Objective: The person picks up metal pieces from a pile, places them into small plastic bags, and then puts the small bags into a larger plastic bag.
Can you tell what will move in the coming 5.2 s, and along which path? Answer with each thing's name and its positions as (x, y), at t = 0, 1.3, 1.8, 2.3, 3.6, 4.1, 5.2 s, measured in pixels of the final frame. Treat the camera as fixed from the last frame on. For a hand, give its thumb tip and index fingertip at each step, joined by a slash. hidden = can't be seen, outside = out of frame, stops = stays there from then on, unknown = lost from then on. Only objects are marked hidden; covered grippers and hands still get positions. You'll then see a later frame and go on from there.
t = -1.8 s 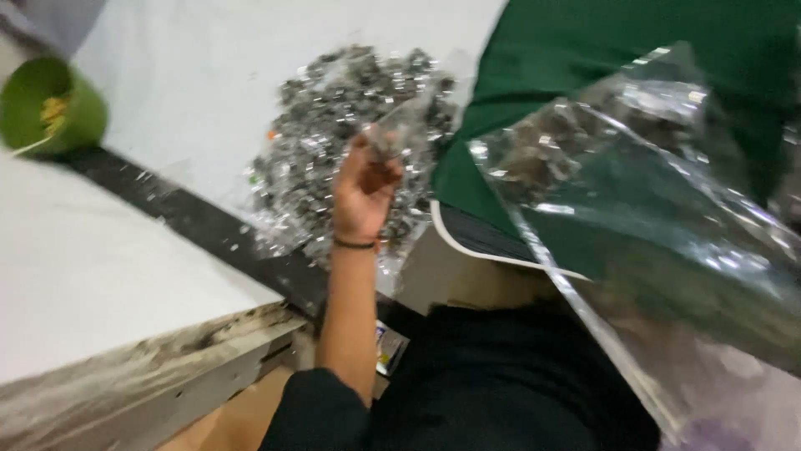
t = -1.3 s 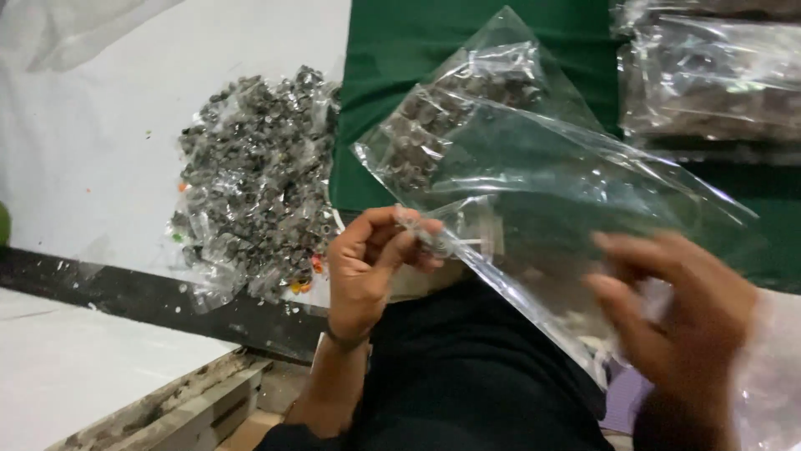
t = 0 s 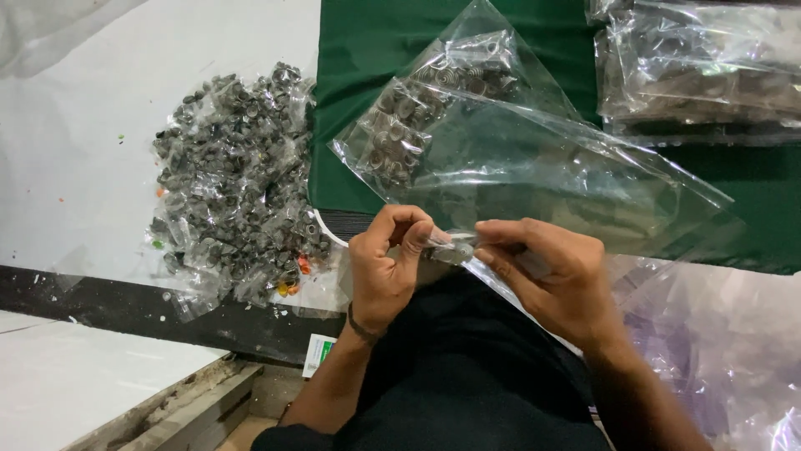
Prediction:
small clear bag of metal pieces: (457, 248) (454, 247) (456, 241) (458, 213) (480, 230) (486, 224) (483, 233)
left hand: (433, 227)/(431, 226) (428, 218)/(425, 224) (416, 211)/(415, 213) (434, 241)/(415, 183) (492, 261)/(477, 208) (471, 235)/(474, 222) (438, 246)/(468, 221)
right hand: (480, 258)/(480, 226) (473, 276)/(468, 223) (479, 251)/(508, 173) (516, 235)/(497, 190) (502, 243)/(499, 219) (499, 238)/(499, 218) (525, 242)/(494, 218)

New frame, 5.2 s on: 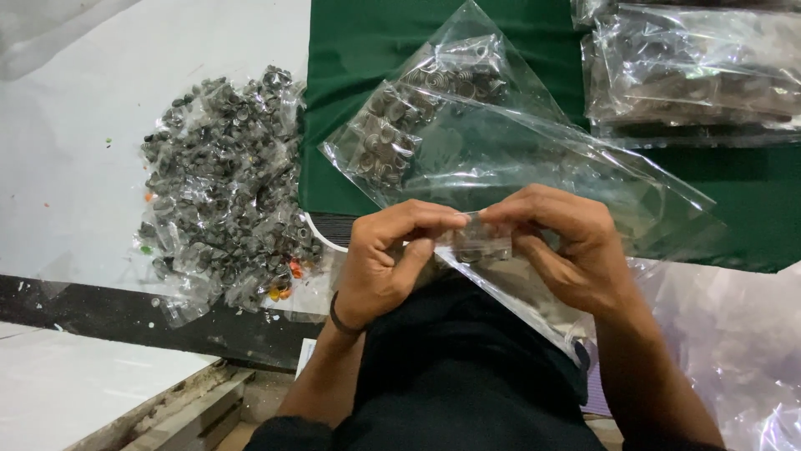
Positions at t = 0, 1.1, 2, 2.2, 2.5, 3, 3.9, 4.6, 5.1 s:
small clear bag of metal pieces: (476, 234) (463, 225) (456, 217) (456, 213) (456, 201) (462, 222) (688, 215) (635, 230) (674, 214)
large clear plastic bag holding packets: (494, 160) (494, 160) (494, 160) (494, 160) (494, 160) (494, 160) (494, 160) (482, 209) (486, 195)
left hand: (432, 247)/(461, 222) (458, 239)/(445, 184) (461, 232)/(453, 190) (461, 227)/(448, 184) (442, 213)/(413, 178) (458, 228)/(460, 217) (519, 236)/(506, 189) (510, 77)/(538, 34) (491, 56)/(481, 53)
right hand: (517, 243)/(486, 219) (481, 246)/(475, 217) (474, 229)/(469, 209) (473, 227)/(472, 207) (488, 209)/(491, 196) (488, 240)/(474, 246) (700, 227)/(768, 197) (652, 244)/(706, 202) (683, 230)/(726, 199)

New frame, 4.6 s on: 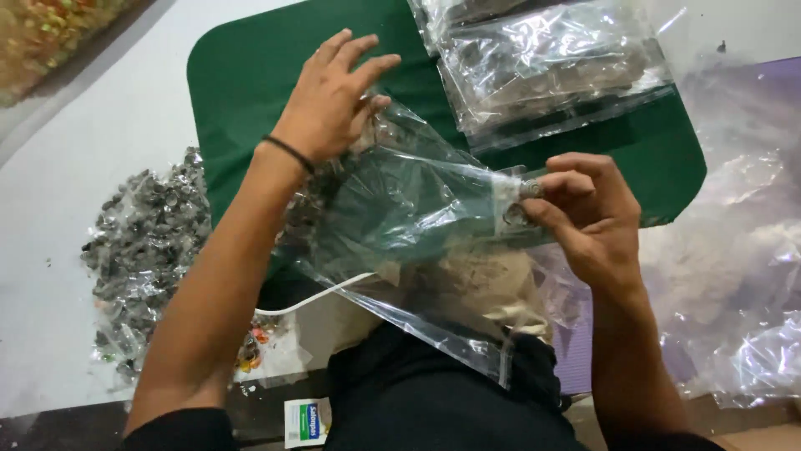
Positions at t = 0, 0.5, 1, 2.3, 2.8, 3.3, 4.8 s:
small clear bag of metal pieces: (516, 203) (552, 180) (618, 184) (560, 204) (408, 180) (361, 138) hidden
large clear plastic bag holding packets: (400, 219) (404, 205) (428, 193) (435, 200) (417, 194) (408, 193) (441, 190)
left hand: (384, 100)/(393, 60) (366, 86)/(357, 85) (428, 144)/(398, 75) (516, 219)/(516, 205) (494, 222)/(500, 203) (505, 232)/(517, 220) (345, 211)/(291, 161)
right hand: (534, 211)/(559, 165) (563, 192)/(586, 157) (626, 195)/(663, 157) (545, 231)/(543, 192) (469, 238)/(453, 204) (393, 184)/(371, 120) (513, 251)/(498, 202)

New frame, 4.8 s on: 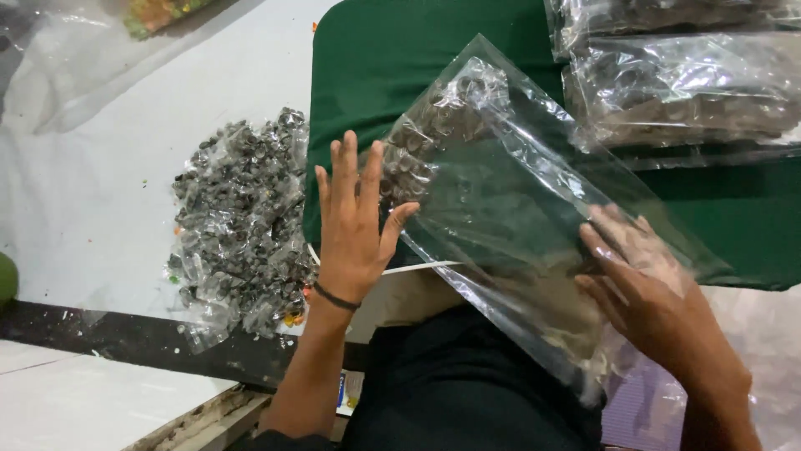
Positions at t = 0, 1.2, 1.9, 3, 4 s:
large clear plastic bag holding packets: (519, 207) (456, 274) (456, 276) (456, 162) (485, 238)
left hand: (417, 207)/(378, 147) (370, 258)/(381, 242) (343, 213)/(345, 193) (387, 167)/(391, 157) (347, 161)/(376, 152)
right hand: (583, 289)/(581, 235) (605, 273)/(653, 216) (554, 218)/(557, 185) (528, 171)/(531, 156) (542, 165)/(537, 153)

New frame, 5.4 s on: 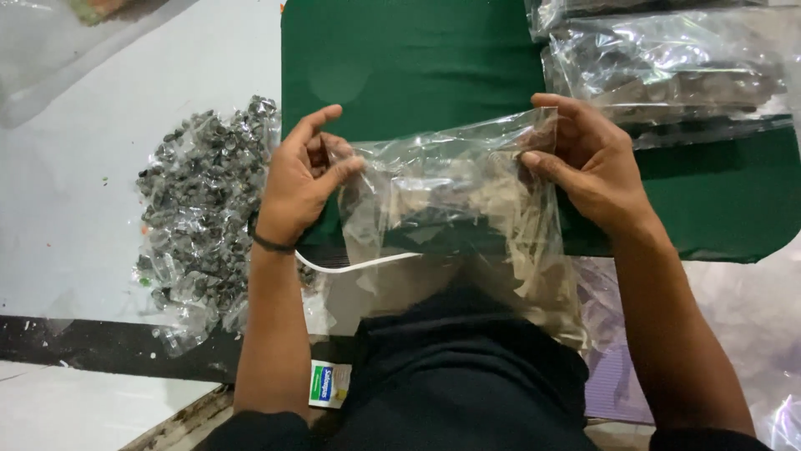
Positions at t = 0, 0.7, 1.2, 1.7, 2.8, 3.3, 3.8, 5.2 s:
large clear plastic bag holding packets: (451, 200) (434, 36) (438, 180) (437, 152) (442, 168) (440, 177) (438, 181) (452, 183)
left hand: (359, 163)/(339, 106) (299, 61)/(268, 48) (353, 231)/(353, 220) (366, 125)/(335, 95) (369, 190)/(363, 194) (342, 189)/(335, 197) (348, 215)/(348, 176) (375, 201)/(362, 166)
right hand: (530, 163)/(534, 97) (643, 45)/(670, 31) (540, 235)/(533, 228) (520, 146)/(546, 88) (538, 193)/(531, 185) (537, 160)/(550, 146) (536, 183)/(539, 148) (532, 177)/(543, 138)

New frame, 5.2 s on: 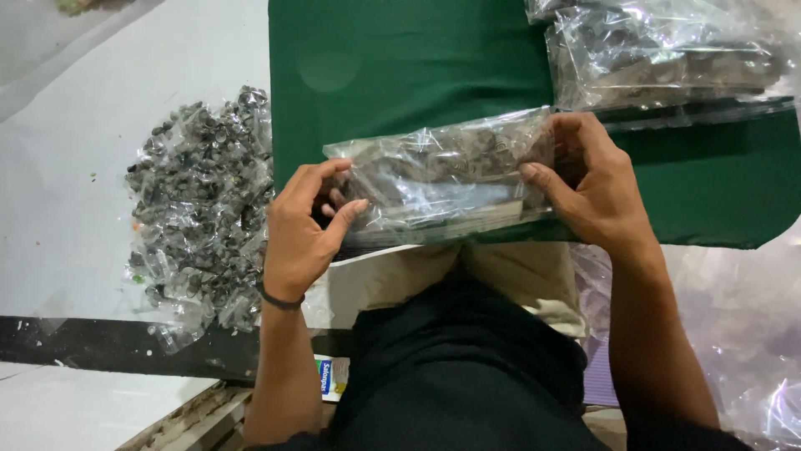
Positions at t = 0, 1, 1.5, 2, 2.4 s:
large clear plastic bag holding packets: (444, 178) (470, 139) (457, 135) (444, 131) (434, 133)
left hand: (364, 199)/(349, 163) (212, 228)/(210, 223) (289, 213)/(280, 210) (309, 229)/(292, 205) (306, 224)/(288, 215)
right hand: (526, 169)/(537, 129) (538, 151)/(542, 145) unknown

